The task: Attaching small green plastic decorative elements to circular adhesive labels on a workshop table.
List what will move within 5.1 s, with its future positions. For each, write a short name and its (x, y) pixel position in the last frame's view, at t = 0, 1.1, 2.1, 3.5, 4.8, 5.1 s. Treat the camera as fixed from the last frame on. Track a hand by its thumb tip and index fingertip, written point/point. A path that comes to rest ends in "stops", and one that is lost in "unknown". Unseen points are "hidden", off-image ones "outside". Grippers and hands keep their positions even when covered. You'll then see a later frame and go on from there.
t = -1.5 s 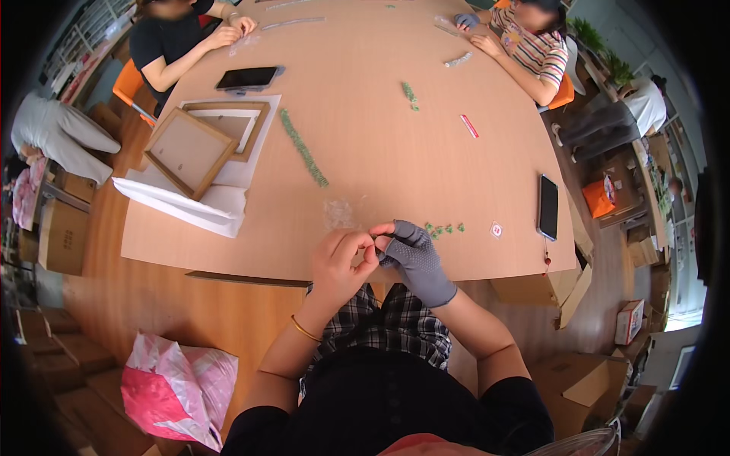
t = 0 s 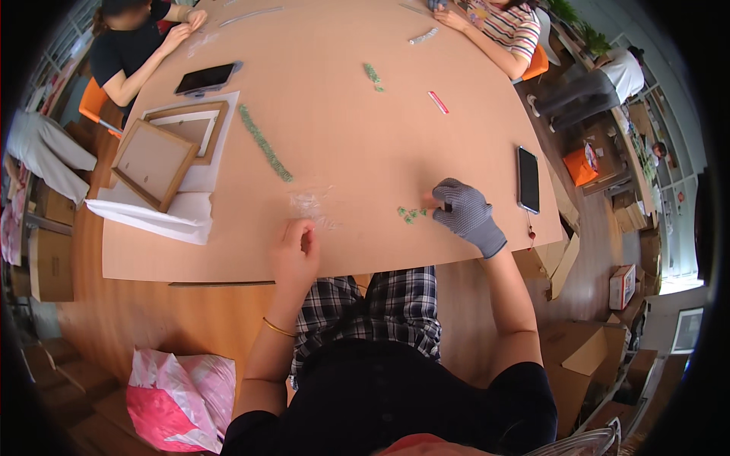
small green plastic piece: (424, 212) (369, 230) (353, 228) hidden hidden hidden
small green plastic piece: (414, 213) (414, 213) (414, 213) (414, 214) (380, 240) (376, 237)
left hand: (310, 233)/(309, 227) (362, 232)/(362, 222) (343, 244)/(340, 240) (318, 231)/(319, 224) (376, 247)/(375, 240) (370, 246)/(371, 238)
right hand: (435, 209)/(432, 198) (374, 230)/(364, 218) (364, 219)/(353, 213) (422, 216)/(420, 205) (386, 243)/(380, 237) (382, 245)/(376, 235)

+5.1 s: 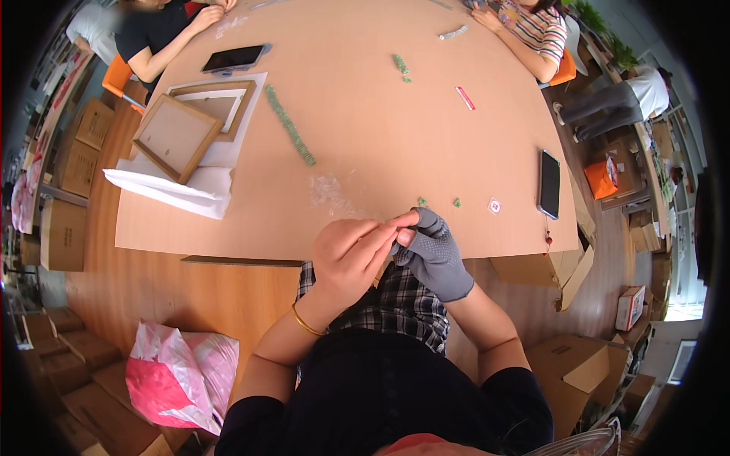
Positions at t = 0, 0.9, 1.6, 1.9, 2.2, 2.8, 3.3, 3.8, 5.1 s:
small green plastic piece: (396, 222) (390, 213) (319, 165) hidden hidden hidden hidden hidden hidden
small green plastic piece: (429, 211) (429, 211) (429, 211) (429, 211) (429, 211) (422, 203) (397, 212) (391, 219) hidden
left hand: (388, 233)/(390, 225) (373, 246)/(371, 243) (351, 229)/(347, 226) (350, 228)/(349, 224) (345, 223)/(345, 220) (332, 217)/(335, 209) (389, 221)/(387, 214) (377, 225)/(379, 225) (348, 223)/(348, 219)
right hand: (400, 233)/(395, 223) (402, 214)/(391, 206) (327, 167)/(325, 161) (322, 158)/(318, 147) (389, 139)/(388, 130) (424, 206)/(424, 195) (402, 218)/(401, 214) (397, 226)/(396, 222) (346, 144)/(344, 135)

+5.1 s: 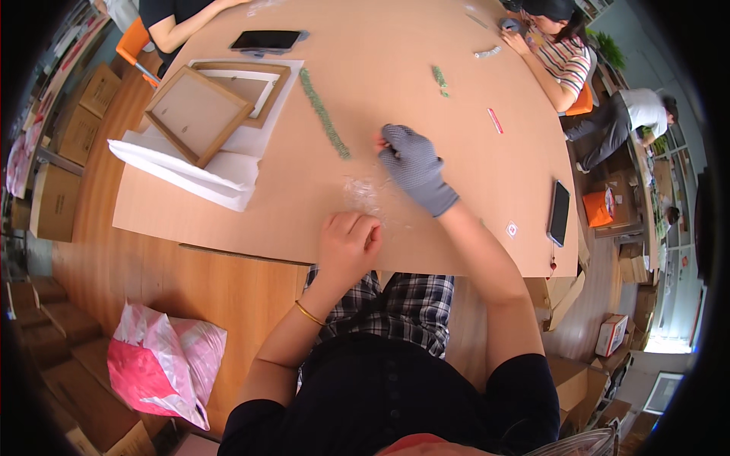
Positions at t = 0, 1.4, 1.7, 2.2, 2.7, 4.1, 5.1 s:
small green plastic piece: hidden (423, 240) (418, 236) (385, 170) (350, 158) hidden hidden
small green plastic piece: (479, 221) (479, 221) (479, 221) (479, 221) (479, 221) (427, 243) (423, 253)
left hand: (373, 230)/(375, 227) (416, 245)/(420, 240) (409, 243)/(412, 240) (377, 228)/(378, 225) (377, 228)/(377, 224) (412, 241)/(413, 233) (408, 250)/(413, 253)
right hand: (379, 149)/(379, 139) (425, 246)/(419, 238) (422, 240)/(417, 233) (390, 174)/(389, 167) (361, 154)/(358, 147) (419, 251)/(423, 230) (418, 261)/(420, 249)

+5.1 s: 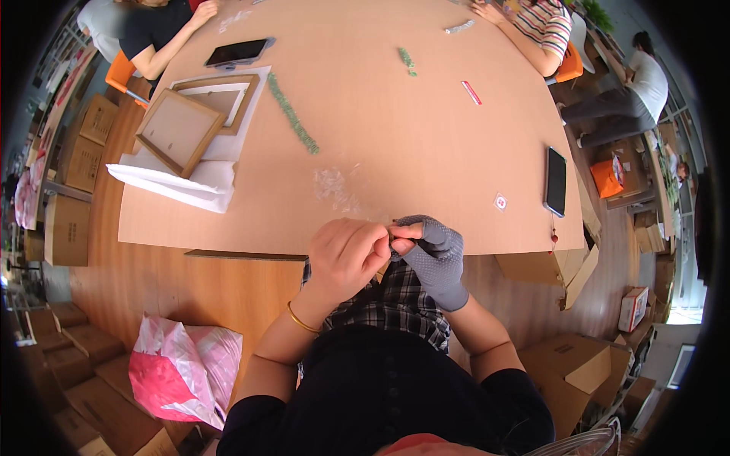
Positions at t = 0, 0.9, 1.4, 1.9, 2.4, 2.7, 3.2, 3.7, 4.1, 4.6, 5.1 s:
short row of green plastic pieces: (407, 60) (407, 60) (407, 60) (407, 60) (407, 60) (407, 60) (407, 60) (406, 61) (405, 62) (426, 119) (430, 131)
small green plastic piece: (390, 234) (380, 169) (317, 152) hidden hidden hidden hidden hidden hidden hidden hidden
left hand: (379, 232)/(380, 234) (337, 221)/(335, 216) (342, 215)/(339, 213) (327, 209)/(324, 197) (349, 194)/(343, 166) (352, 172)/(345, 156) (389, 132)/(387, 116) (425, 73)/(401, 42) (423, 81)/(399, 60) (438, 147)/(421, 113) (400, 135)/(412, 115)
right hand: (392, 244)/(392, 231) (385, 169)/(379, 166) (330, 149)/(327, 146) (449, 186)/(448, 181) (463, 215)/(465, 213) (460, 218)/(462, 214) (457, 222)/(460, 218) (459, 223)/(461, 218) (458, 223)/(459, 220) (457, 216)/(459, 215) (459, 216)/(461, 215)

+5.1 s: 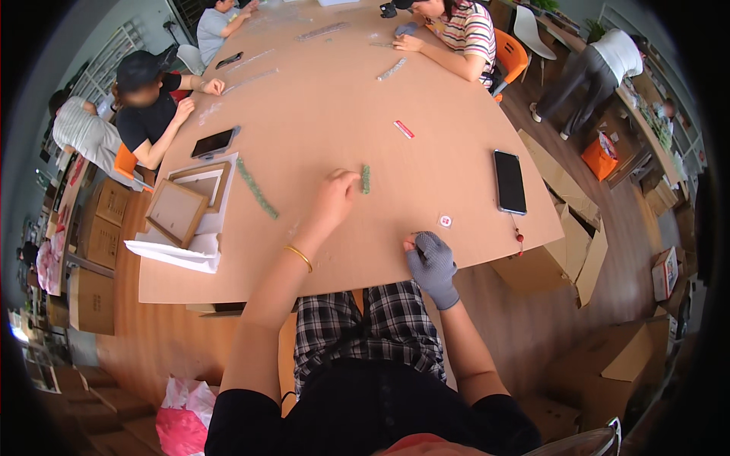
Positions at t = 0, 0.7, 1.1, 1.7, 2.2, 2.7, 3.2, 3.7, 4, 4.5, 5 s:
round white and red label on clear backing: (445, 221) (445, 221) (445, 221) (450, 223) (442, 222) (405, 226) (393, 227) stops
small green plastic piece: hidden hidden (369, 191) (367, 188) (377, 213) (389, 242) stops
left hand: (351, 187)/(357, 167) (385, 189)/(382, 160) (358, 208)/(348, 189) (364, 192)/(361, 194) (393, 244)/(386, 244) (387, 246)/(385, 238) (385, 253)/(386, 244) (379, 258)/(384, 248) (379, 259)/(384, 248) unknown
right hand: (408, 244)/(409, 243) (398, 189)/(397, 180) (450, 211)/(453, 203) (450, 223)/(458, 222) (443, 222)/(450, 226) (407, 231)/(410, 229) (396, 231)/(398, 226) (393, 235)/(396, 232) stops

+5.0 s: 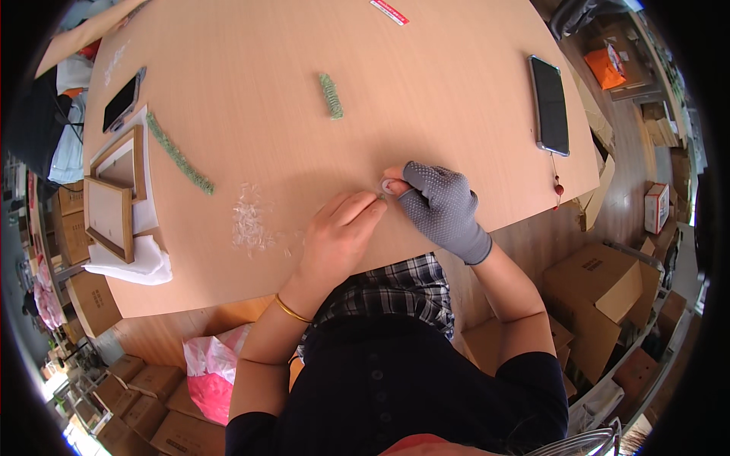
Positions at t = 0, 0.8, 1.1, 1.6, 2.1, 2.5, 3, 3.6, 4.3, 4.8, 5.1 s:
round white and red label on clear backing: (388, 186) (388, 187) (386, 189) (385, 188) (417, 152) (445, 133) (435, 136) (436, 136) (437, 138) (402, 166) (401, 167)
small green plastic piece: (382, 195) (382, 196) (380, 196) (381, 195) (410, 169) (433, 149) stops
small green plastic piece: hidden hidden hidden hidden hidden hidden (331, 116) hidden hidden hidden (383, 195)
left hand: (372, 216)/(379, 204) (372, 217)/(379, 204) (372, 216)/(379, 205) (372, 216)/(379, 205) (379, 206)/(386, 195) (370, 131)/(359, 119) (324, 130)/(323, 119) (373, 202)/(382, 193) (378, 203)/(377, 191) stops
right hand: (391, 183)/(390, 176) (391, 184)/(391, 178) (387, 186)/(388, 179) (389, 184)/(390, 177) (425, 151)/(420, 141) (452, 134)/(448, 124) (444, 133)/(439, 125) (443, 135)/(438, 129) (441, 136)/(440, 127) (406, 166)/(406, 158) (403, 166)/(403, 158)

